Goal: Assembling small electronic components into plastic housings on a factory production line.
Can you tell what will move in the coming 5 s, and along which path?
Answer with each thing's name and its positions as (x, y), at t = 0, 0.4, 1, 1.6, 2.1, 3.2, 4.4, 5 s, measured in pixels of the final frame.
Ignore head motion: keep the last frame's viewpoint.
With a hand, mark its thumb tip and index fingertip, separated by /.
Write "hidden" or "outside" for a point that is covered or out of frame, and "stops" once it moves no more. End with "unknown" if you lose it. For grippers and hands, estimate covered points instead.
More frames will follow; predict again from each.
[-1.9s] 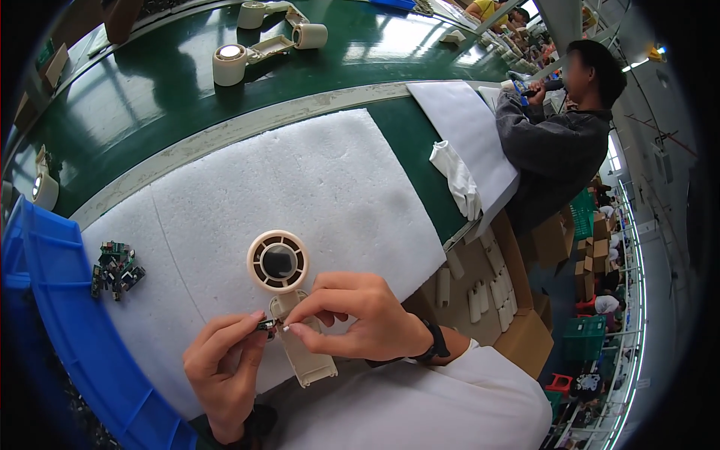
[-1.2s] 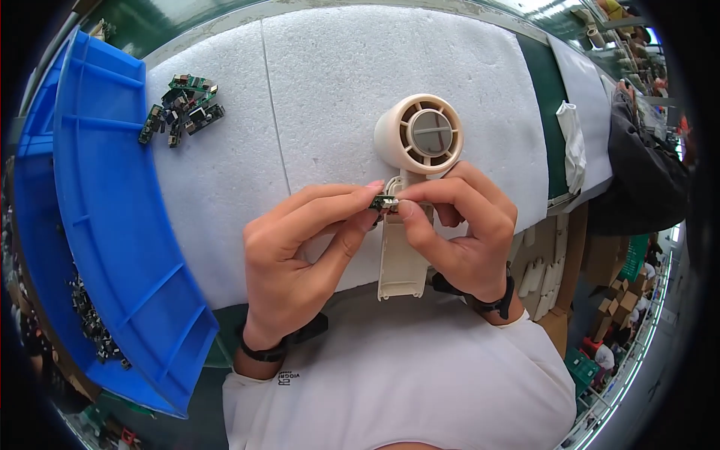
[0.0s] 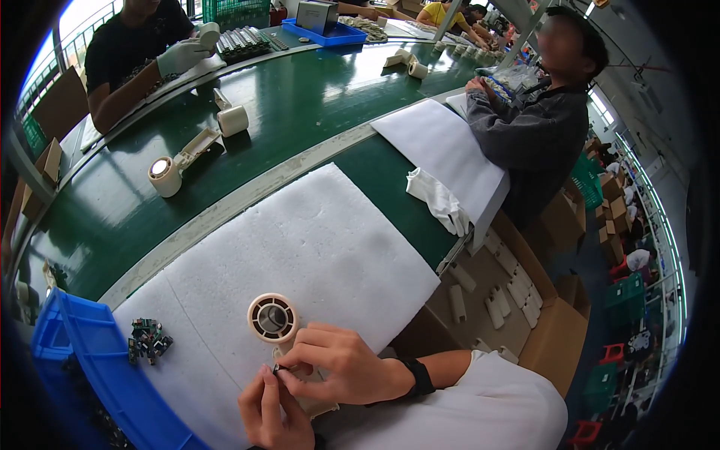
cream handheld fan housing: (281, 346) (281, 347) (270, 348) (256, 291) (205, 146) stops
small green circuit board: (274, 368) (271, 366) (266, 371) (203, 333) hidden (199, 137) stops
cream handheld fan housing: (179, 164) (179, 164) (179, 164) (179, 164) (179, 164) (257, 321) (241, 352) (244, 360)
small green circuit board: hidden hidden hidden hidden (172, 339) (230, 373) (329, 415) (266, 375)
left hand: (277, 382)/(270, 371) (278, 380)/(270, 370) (271, 385)/(261, 369) (253, 370)/(226, 346) (225, 354)/(182, 339) (229, 379)/(217, 360) (324, 421)/(328, 406) (284, 395)/(264, 371)
right hand: (286, 373)/(286, 367) (278, 375)/(279, 366) (288, 368)/(281, 352) (274, 272)/(240, 220) (222, 118)/(217, 91) (319, 332)/(323, 313) (317, 369)/(300, 359) (300, 355)/(288, 347)

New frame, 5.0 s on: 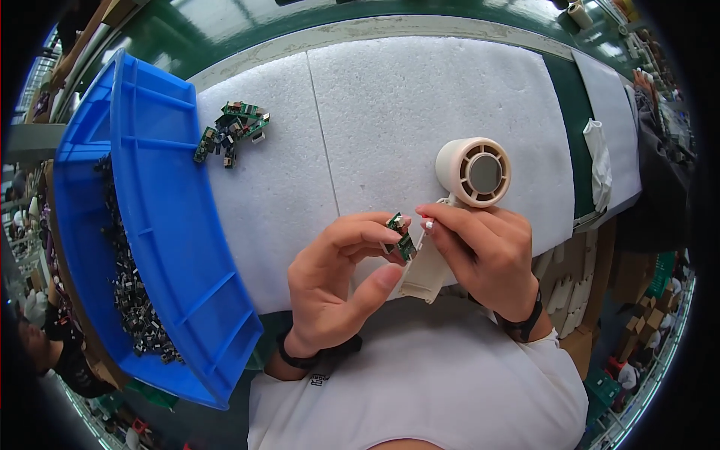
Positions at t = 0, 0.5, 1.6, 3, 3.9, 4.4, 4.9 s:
cream handheld fan housing: (454, 211) (454, 212) (462, 217) (461, 213) (455, 219) (473, 212) (473, 217)
small green circuit board: (399, 236) (415, 226) (424, 239) (425, 224) (435, 229) (404, 242) (394, 245)
left hand: (396, 269)/(394, 228) (400, 241)/(405, 210) (412, 253)/(435, 230) (415, 249)/(421, 211) (412, 246)/(428, 218) (406, 249)/(420, 227) (406, 260)/(417, 239)
right hand: (431, 227)/(430, 212) (436, 231)/(431, 215) (448, 252)/(444, 235) (452, 249)/(459, 226) (459, 233)/(461, 225) (448, 233)/(451, 222) (431, 251)/(434, 238)

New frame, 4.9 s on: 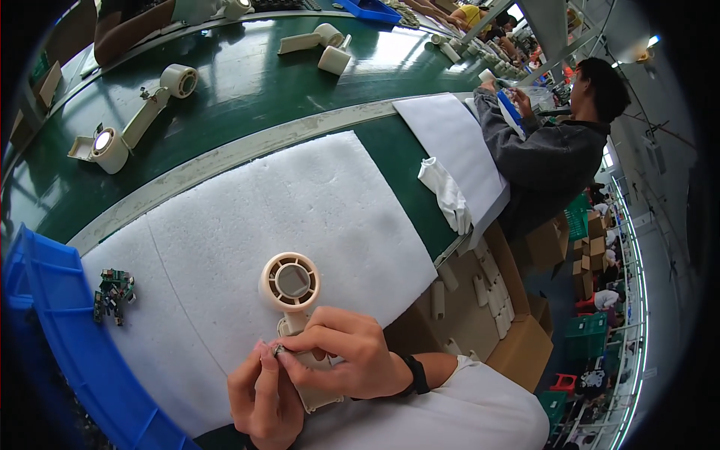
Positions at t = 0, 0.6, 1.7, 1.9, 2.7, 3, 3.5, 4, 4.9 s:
cream handheld fan housing: (298, 321) (297, 321) (294, 333) (292, 344) (57, 172) stops
small green circuit board: (277, 350) (287, 339) (285, 337) (306, 332) (174, 97) hidden hidden hidden hidden
cream handheld fan housing: (336, 56) (336, 56) (336, 56) (336, 56) (278, 36) (291, 68) (332, 291) (286, 282) (268, 301)
left hand: (277, 365)/(271, 349) (279, 362)/(274, 346) (279, 365)/(273, 349) (284, 365)/(277, 345) (187, 324)/(139, 305) (186, 326)/(144, 312) (175, 330)/(137, 312) (172, 335)/(139, 316) (177, 320)/(143, 302)
right hand: (287, 353)/(282, 344) (295, 351)/(285, 337) (297, 357)/(294, 346) (302, 323)/(285, 290) (247, 68)/(257, 42) (275, 79)/(285, 55) (341, 275)/(298, 236) (301, 301)/(276, 282) (277, 331)/(266, 330)

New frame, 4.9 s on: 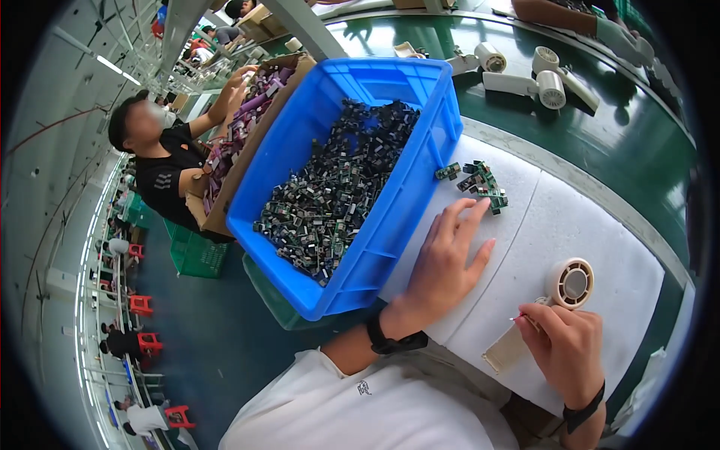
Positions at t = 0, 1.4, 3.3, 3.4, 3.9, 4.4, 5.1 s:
cream handheld fan housing: (549, 307) (596, 271) (606, 270) stops
small green circuit board: (495, 202) (511, 236) (598, 259) (598, 258) (595, 264) (594, 267) (596, 261)
left hand: (486, 243)/(484, 208) (508, 240)/(507, 224) (578, 278)/(601, 247) (577, 277)/(600, 247) (577, 275)/(597, 253) (578, 275)/(597, 257) (581, 269)/(598, 247)
right hand: (526, 327)/(527, 318) (585, 272)/(588, 269) (600, 279)/(596, 276) (600, 279)/(596, 276) (596, 277)/(598, 273) (592, 279)/(592, 272) (617, 277)/(610, 267)

